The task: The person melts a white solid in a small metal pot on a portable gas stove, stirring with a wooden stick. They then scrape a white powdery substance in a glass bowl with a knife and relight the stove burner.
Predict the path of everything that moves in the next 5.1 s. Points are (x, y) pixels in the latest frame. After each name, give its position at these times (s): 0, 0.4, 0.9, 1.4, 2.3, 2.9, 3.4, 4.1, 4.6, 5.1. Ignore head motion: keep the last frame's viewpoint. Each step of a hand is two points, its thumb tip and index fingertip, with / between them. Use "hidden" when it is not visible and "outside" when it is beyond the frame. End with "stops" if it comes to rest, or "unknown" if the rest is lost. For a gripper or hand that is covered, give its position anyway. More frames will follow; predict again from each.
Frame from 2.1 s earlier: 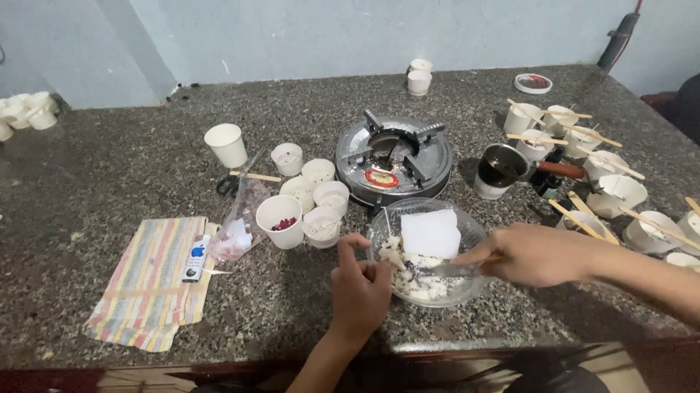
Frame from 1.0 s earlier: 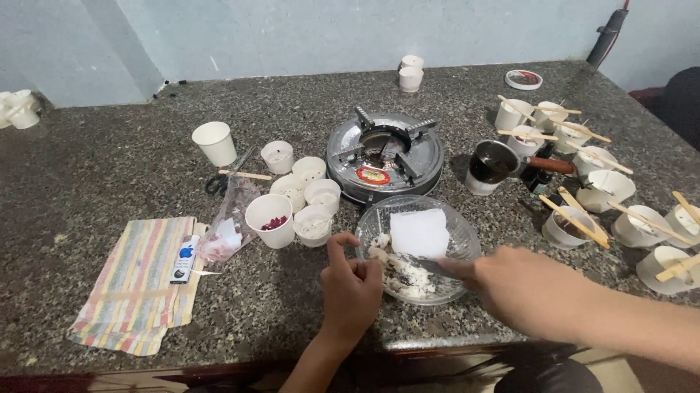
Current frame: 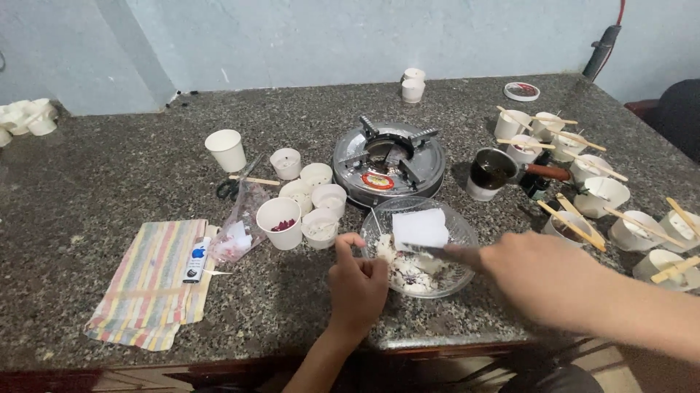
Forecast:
yellow-handled knife: (470, 255) (483, 253) (469, 260) (511, 279) (465, 242) (460, 224) (455, 274) (448, 279) (424, 268) (417, 267)
left hand: (376, 259)/(367, 251) (376, 260)/(366, 251) (378, 260)/(366, 251) (379, 258)/(366, 250) (384, 258)/(368, 251) (380, 261)/(390, 252) (378, 261)/(374, 247) stops
right hand: (509, 266)/(436, 247) (534, 252)/(460, 247) (510, 267)/(510, 275) (498, 281)/(470, 276) (516, 246)/(435, 234) (458, 236)/(428, 220) (453, 275)/(425, 252) (435, 279)/(412, 271) (487, 309)/(421, 257) (455, 311)/(412, 261)

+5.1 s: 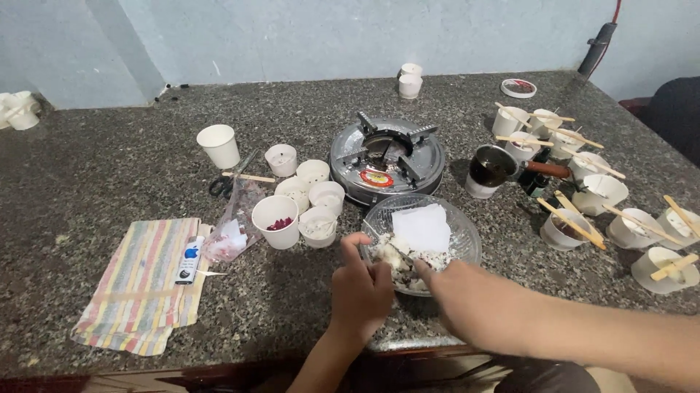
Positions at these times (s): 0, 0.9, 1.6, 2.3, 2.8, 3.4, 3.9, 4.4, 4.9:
yellow-handled knife: (418, 266) (477, 243) (472, 248) (445, 245) (459, 246) (500, 251) (404, 213) (161, 290) (149, 288)
left hand: (376, 263)/(371, 247) (374, 261)/(367, 250) (374, 264)/(369, 250) (376, 266)/(371, 250) (372, 264)/(369, 249) (349, 244)/(351, 245) (132, 259)/(128, 240) (170, 273)/(180, 293) (168, 267)/(143, 287)
right hand: (457, 312)/(413, 260) (525, 228)/(462, 239) (535, 238)/(492, 253) (475, 220)/(443, 237) (516, 243)/(520, 253) (514, 261)/(483, 261) (410, 244)/(391, 223) (159, 308)/(179, 259) (370, 218)/(352, 206)

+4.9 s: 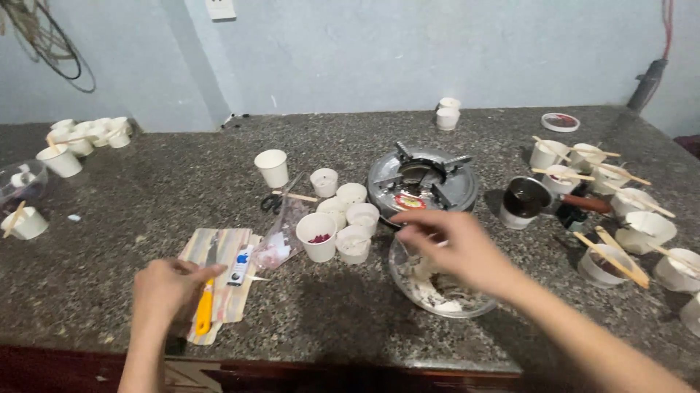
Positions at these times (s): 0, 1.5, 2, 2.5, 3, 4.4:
yellow-handled knife: (208, 284) (219, 255) (325, 145) (301, 159) (289, 197) (465, 154)
white lighter with blue logo: (240, 265) (207, 263) (229, 207) (211, 225) (215, 224) (367, 167)
small scrap of white paper: hidden hidden hidden hidden (283, 222) (394, 133)
left hand: (225, 266)/(203, 282) (243, 269)/(226, 292) (227, 188)/(249, 200) (187, 210)/(221, 215) (191, 209)/(226, 216) (365, 153)/(369, 180)
right hand: (402, 234)/(386, 223) (245, 288)/(243, 267) (362, 163)/(339, 150) (302, 194)/(302, 197) (308, 201)/(310, 204) (499, 173)/(487, 150)

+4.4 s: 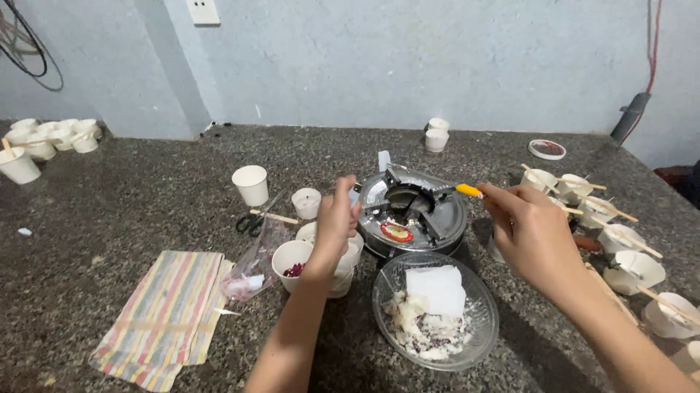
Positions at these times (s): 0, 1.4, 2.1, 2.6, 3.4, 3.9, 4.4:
yellow-handled knife: (457, 188) (463, 216) (461, 194) (404, 199) (193, 290) (192, 299) (192, 299)
white lighter with blue logo: (353, 196) (324, 189) (319, 188) (382, 223) (179, 288) (176, 312) (176, 312)
small scrap of white paper: (384, 160) (407, 210) hidden hidden hidden hidden hidden
left hand: (352, 180)/(355, 210) (337, 176)/(336, 212) (325, 174)/(331, 209) (418, 216)/(401, 249) (196, 287)/(184, 317) (195, 267)/(166, 269) (329, 239)/(312, 213)
right hand: (493, 211)/(480, 185) (494, 233)/(476, 227) (496, 206)/(483, 211) (422, 241)/(424, 214) (561, 240)/(566, 225) (566, 253)/(571, 233) (571, 240)/(577, 234)

